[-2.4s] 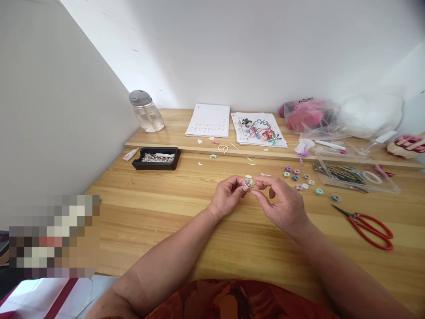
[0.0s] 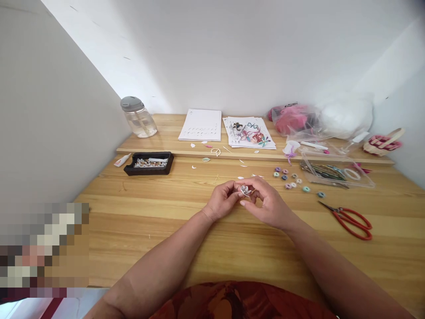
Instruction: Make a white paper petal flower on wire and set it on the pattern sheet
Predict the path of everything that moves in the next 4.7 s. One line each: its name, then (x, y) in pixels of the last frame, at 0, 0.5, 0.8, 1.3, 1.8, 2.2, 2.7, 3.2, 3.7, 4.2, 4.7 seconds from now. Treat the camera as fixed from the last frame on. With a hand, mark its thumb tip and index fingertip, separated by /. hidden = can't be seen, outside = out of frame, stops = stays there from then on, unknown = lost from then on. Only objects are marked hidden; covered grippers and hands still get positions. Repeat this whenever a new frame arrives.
white paper petal flower on wire: (244, 191) (253, 200) (264, 218) (253, 199) (242, 184) (243, 185) (241, 184) stops
left hand: (247, 193)/(244, 194) (251, 203)/(249, 204) (256, 215)/(258, 218) (247, 200)/(247, 201) (240, 190)/(237, 190) (241, 190)/(238, 192) (240, 189)/(236, 189) stops
right hand: (245, 200)/(239, 183) (251, 204)/(245, 194) (254, 182)/(256, 183) (281, 169)/(279, 170) (320, 183)/(316, 181) (316, 184)/(312, 182) (322, 182)/(317, 181) (316, 181)/(312, 179) (325, 183)/(321, 182) (314, 185)/(309, 183) (309, 186)/(302, 180)

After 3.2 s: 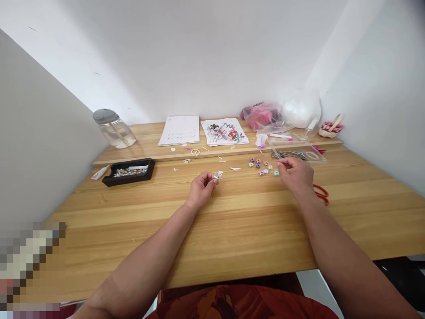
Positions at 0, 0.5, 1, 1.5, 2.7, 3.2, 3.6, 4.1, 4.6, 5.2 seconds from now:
white paper petal flower on wire: (218, 175) (218, 175) (216, 175) (217, 174) (219, 175) (224, 183) (220, 181) (222, 182) stops
small white thread bobbin: (266, 171) (266, 171) (266, 171) (266, 171) (249, 174) (231, 183) (229, 186) (230, 188) stops
left hand: (218, 179)/(216, 181) (218, 179)/(215, 182) (218, 179)/(215, 181) (218, 179)/(215, 180) (224, 181)/(221, 183) (227, 190)/(227, 189) (223, 189)/(222, 187) (225, 188)/(225, 187) stops
right hand: (280, 163)/(278, 163) (288, 164)/(286, 164) (281, 168)/(277, 167) (277, 169)/(272, 166) (250, 176)/(250, 172) (231, 187)/(230, 180) (231, 188)/(230, 183) (234, 185)/(229, 185) (230, 190)/(228, 188) (227, 193)/(226, 191)

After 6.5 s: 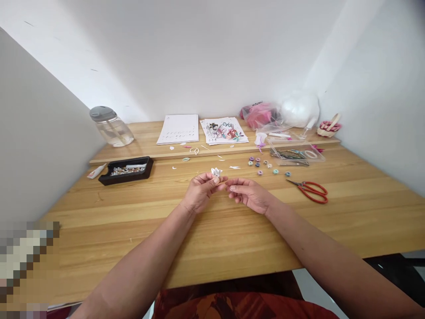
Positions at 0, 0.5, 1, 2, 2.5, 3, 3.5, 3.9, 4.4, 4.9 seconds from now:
left hand: (220, 180)/(216, 181) (221, 181)/(217, 182) (215, 175)/(211, 177) (216, 175)/(213, 177) (222, 181)/(220, 182) (219, 178)/(216, 179) (214, 174)/(211, 177) (223, 179)/(220, 182) (224, 183)/(221, 185) (221, 180)/(217, 182)
right hand: (230, 189)/(226, 185) (244, 181)/(237, 175) (246, 180)/(244, 175) (244, 182)/(241, 182) (233, 183)/(230, 173) (228, 177)/(229, 179) (235, 175)/(235, 177) (230, 182)/(230, 183) stops

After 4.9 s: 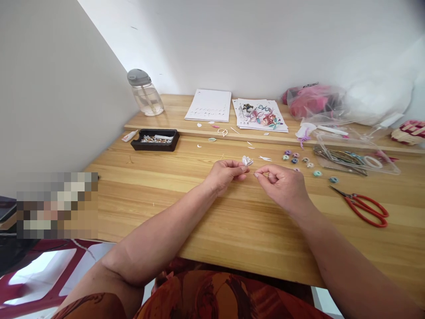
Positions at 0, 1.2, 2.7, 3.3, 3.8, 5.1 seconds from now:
white paper petal flower on wire: (246, 161) (248, 170) (249, 167) (250, 169) (247, 166) (248, 164)
left hand: (252, 169)/(245, 170) (243, 175)/(243, 177) (253, 175)/(245, 174) (253, 178)/(247, 176) (245, 173)/(243, 172) (243, 167)/(243, 168)

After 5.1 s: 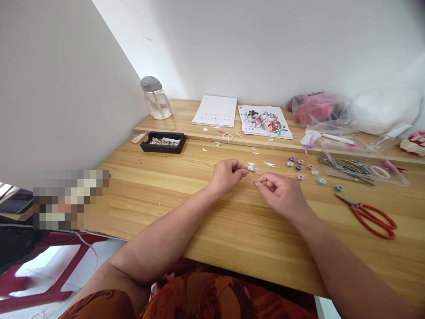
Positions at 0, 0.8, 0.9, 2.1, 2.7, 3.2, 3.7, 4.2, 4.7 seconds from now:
white paper petal flower on wire: (252, 168) (254, 169) (253, 171) (259, 171) (263, 180) (257, 185) (252, 171) (261, 178) (256, 186)
left hand: (247, 171)/(247, 172) (249, 172)/(248, 173) (247, 173)/(247, 174) (253, 173)/(252, 175) (254, 178)/(255, 180) (248, 182)/(251, 185) (245, 173)/(246, 175) (253, 176)/(253, 179) (247, 180)/(249, 184)
right hand: (259, 184)/(258, 187) (260, 182)/(260, 188) (259, 185)/(258, 191) (261, 177)/(262, 182) (262, 175)/(263, 180) (262, 180)/(259, 183) (256, 184)/(255, 190) (258, 177)/(264, 181) (262, 181)/(260, 187)

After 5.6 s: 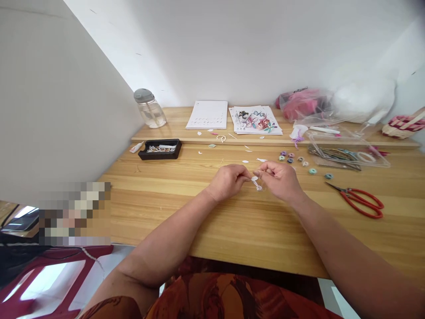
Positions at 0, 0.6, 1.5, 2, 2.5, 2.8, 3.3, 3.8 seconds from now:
white paper petal flower on wire: (255, 180) (248, 179) (257, 185) (245, 162) (247, 164) (251, 172) (253, 176) (256, 175)
left hand: (247, 177)/(249, 180) (240, 176)/(244, 179) (247, 179)/(250, 183) (246, 166)/(241, 167) (247, 167)/(242, 169) (245, 174)/(245, 176) (245, 178)/(247, 180) (248, 178)/(249, 175)
right hand: (255, 172)/(257, 176) (254, 177)/(255, 184) (255, 171)/(259, 176) (244, 175)/(250, 182) (249, 177)/(250, 176) (247, 177)/(248, 166) (249, 179)/(249, 176) (252, 179)/(253, 178)

